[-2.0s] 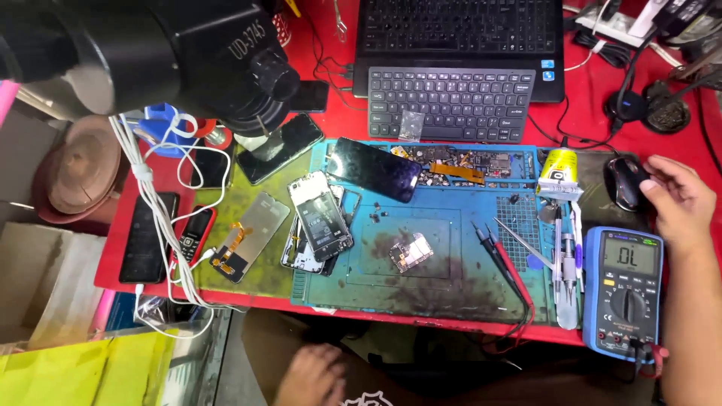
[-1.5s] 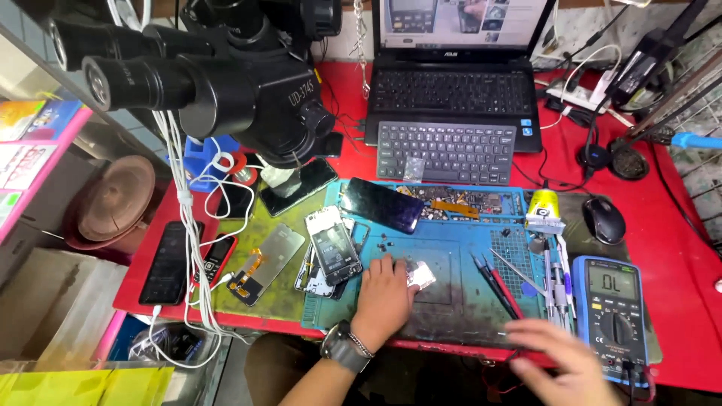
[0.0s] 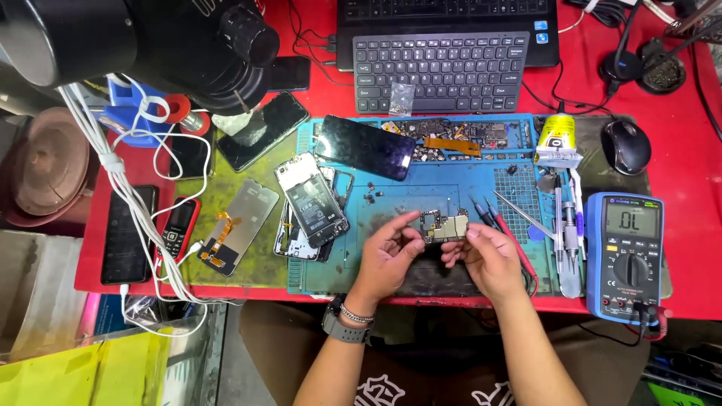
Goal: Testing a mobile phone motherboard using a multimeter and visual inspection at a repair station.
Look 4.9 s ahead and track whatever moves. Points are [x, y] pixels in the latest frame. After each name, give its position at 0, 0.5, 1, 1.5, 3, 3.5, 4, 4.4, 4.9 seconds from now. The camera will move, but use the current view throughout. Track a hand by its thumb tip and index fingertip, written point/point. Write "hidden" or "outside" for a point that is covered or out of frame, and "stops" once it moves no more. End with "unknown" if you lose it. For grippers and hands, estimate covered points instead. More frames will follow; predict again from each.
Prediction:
small phone motherboard with metal shields: [444, 227] [445, 228] [443, 229] [442, 229] hidden hidden [434, 212] [434, 211] [438, 220]
right hand: [472, 234]/[458, 233] [471, 237]/[456, 226] [470, 236]/[457, 216] [471, 238]/[460, 212] unknown

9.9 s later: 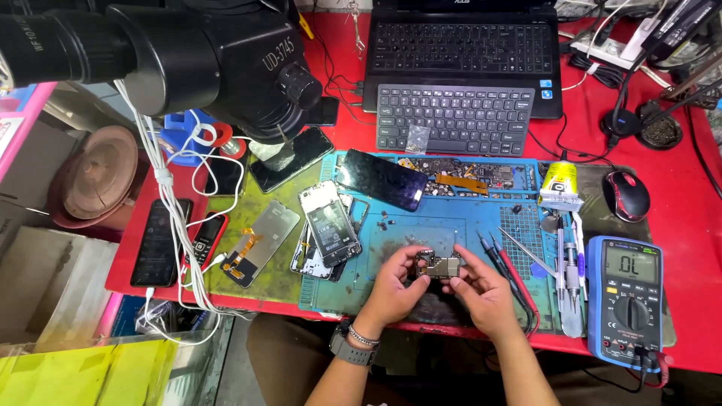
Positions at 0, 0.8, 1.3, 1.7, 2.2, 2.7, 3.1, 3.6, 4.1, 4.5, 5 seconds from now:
left hand: [428, 277]/[430, 252] [425, 266]/[418, 252] [428, 266]/[415, 248] [427, 264]/[417, 248] [435, 275]/[429, 249] [436, 283]/[427, 241] stops
right hand: [454, 281]/[456, 247] [454, 278]/[453, 264] [447, 280]/[448, 268] [445, 281]/[446, 269] [459, 275]/[456, 264] [461, 279]/[468, 250] stops

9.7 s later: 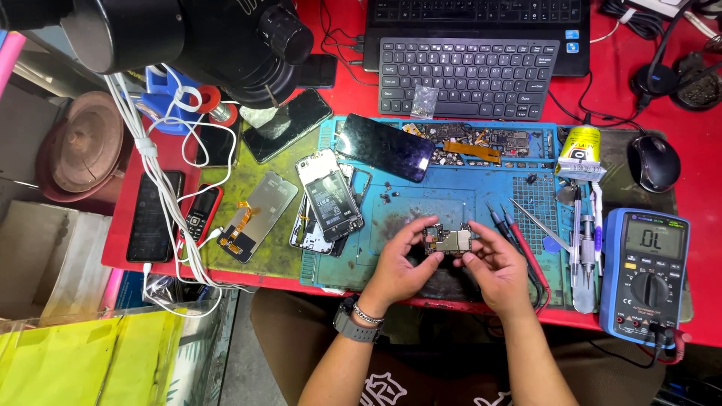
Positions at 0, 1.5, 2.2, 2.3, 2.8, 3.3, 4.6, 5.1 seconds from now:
small phone motherboard with metal shields: [448, 239] [445, 241] [454, 250] [453, 248] [454, 251] [457, 251] [455, 251] [451, 242]
black computer mouse: [652, 162] [652, 162] [649, 150] [647, 151] [646, 154] [646, 154] [651, 147] [642, 152]
left hand: [444, 255]/[439, 214] [447, 255]/[441, 225] [465, 265]/[456, 229] [463, 265]/[454, 229] [463, 267]/[454, 230] [461, 263]/[455, 230] [461, 268]/[456, 232] [449, 248]/[449, 228]
right hand: [467, 256]/[473, 224] [458, 252]/[460, 226] [628, 165]/[654, 124] [634, 166]/[651, 128] [634, 172]/[647, 133] [633, 172]/[646, 134] [637, 164]/[653, 124] [630, 168]/[639, 132]

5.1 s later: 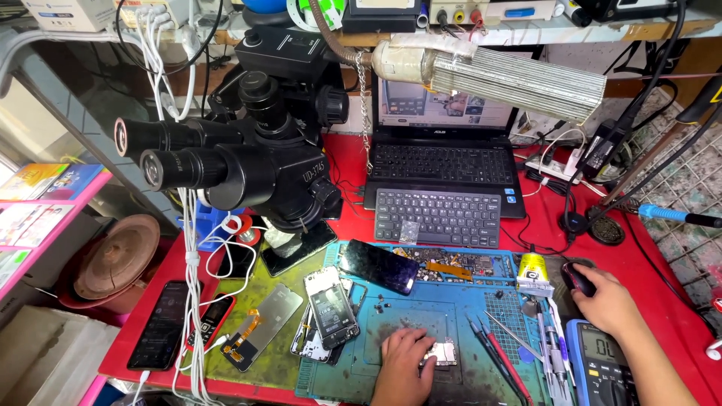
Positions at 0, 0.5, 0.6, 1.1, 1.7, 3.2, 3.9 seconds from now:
small phone motherboard with metal shields: [438, 354] [435, 349] [431, 343] stops

